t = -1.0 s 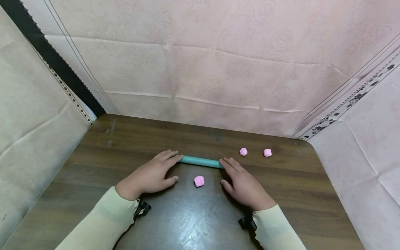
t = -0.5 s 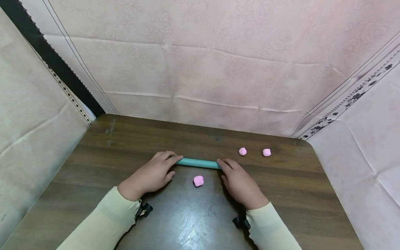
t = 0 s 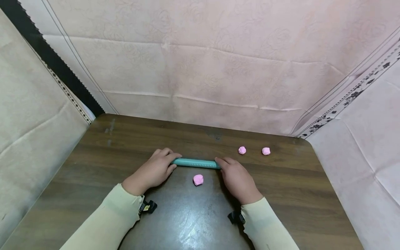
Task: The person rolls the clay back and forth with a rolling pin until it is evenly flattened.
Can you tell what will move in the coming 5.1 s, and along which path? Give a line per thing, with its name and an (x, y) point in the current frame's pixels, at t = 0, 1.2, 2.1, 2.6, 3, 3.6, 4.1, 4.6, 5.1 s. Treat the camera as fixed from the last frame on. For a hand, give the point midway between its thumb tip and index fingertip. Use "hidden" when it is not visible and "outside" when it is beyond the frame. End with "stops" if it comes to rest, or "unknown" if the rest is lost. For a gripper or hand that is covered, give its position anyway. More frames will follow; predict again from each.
teal rolling pin: (197, 163) (195, 178) (195, 178) (197, 173) (195, 169) (195, 167) (195, 166) (195, 168) (195, 171)
left hand: (178, 161) (175, 179) (188, 170) (190, 160) (190, 152) unknown
right hand: (217, 165) (215, 182) (204, 175) (202, 166) (202, 158) unknown

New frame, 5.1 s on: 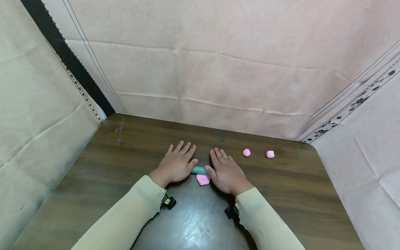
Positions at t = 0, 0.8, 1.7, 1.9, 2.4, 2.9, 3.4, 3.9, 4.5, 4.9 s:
teal rolling pin: (200, 170) (201, 176) (201, 163) (201, 162) (200, 168) (201, 177) (199, 181) (198, 183) (199, 178) (199, 178)
left hand: (195, 153) (195, 164) (197, 141) (197, 141) (197, 152) (197, 166) (195, 177) (195, 182) unknown
right hand: (207, 159) (203, 171) (206, 147) (206, 147) (205, 156) (203, 171) (203, 182) (203, 185) (202, 181) (201, 180)

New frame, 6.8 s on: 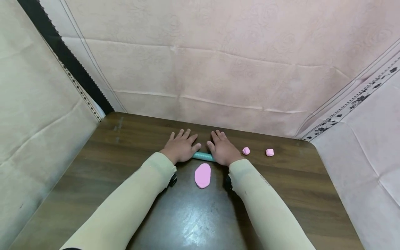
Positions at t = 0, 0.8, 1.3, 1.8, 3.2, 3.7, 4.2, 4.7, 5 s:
teal rolling pin: (202, 156) (200, 164) (200, 170) (199, 179) (199, 191) (199, 186) (200, 181) (200, 172) (202, 167)
left hand: (198, 139) (196, 156) (194, 169) (191, 186) (187, 206) (190, 197) (195, 187) (198, 168) (199, 153)
right hand: (208, 137) (206, 152) (204, 165) (203, 180) (201, 207) (200, 197) (202, 184) (204, 163) (205, 151)

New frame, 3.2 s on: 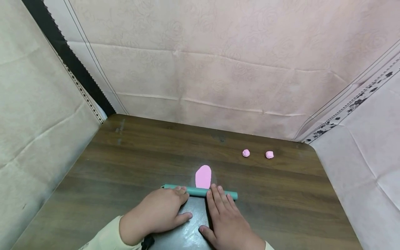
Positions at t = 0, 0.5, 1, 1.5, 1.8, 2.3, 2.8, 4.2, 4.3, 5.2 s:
teal rolling pin: (200, 192) (200, 187) (201, 182) (201, 173) (202, 168) (204, 162) (203, 162) (202, 173) (201, 175) (199, 185)
left hand: (188, 207) (191, 198) (195, 188) (198, 169) (200, 155) (200, 142) (200, 144) (200, 160) (200, 163) (197, 186)
right hand: (202, 208) (201, 198) (203, 186) (205, 165) (206, 153) (206, 142) (206, 143) (204, 159) (203, 161) (200, 183)

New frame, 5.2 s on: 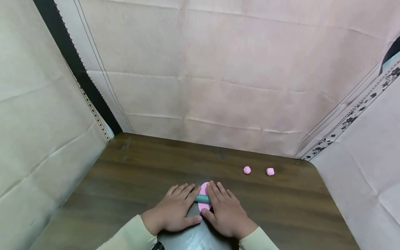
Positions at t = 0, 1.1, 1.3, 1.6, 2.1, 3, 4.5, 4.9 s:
teal rolling pin: (202, 199) (202, 204) (202, 204) (202, 200) (201, 192) (204, 185) (206, 180) (204, 179)
left hand: (200, 200) (198, 214) (198, 213) (200, 204) (200, 186) (202, 170) (192, 178) (193, 178)
right hand: (203, 198) (201, 206) (202, 205) (202, 198) (203, 183) unknown

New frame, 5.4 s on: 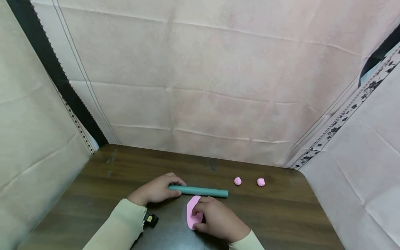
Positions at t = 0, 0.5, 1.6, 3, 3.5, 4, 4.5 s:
pink clay piece: (194, 212) (193, 212) (193, 210) (198, 195) (227, 184) (263, 181) (268, 195)
right hand: (191, 223) (191, 227) (193, 225) (198, 195) (228, 180) (266, 179) (272, 195)

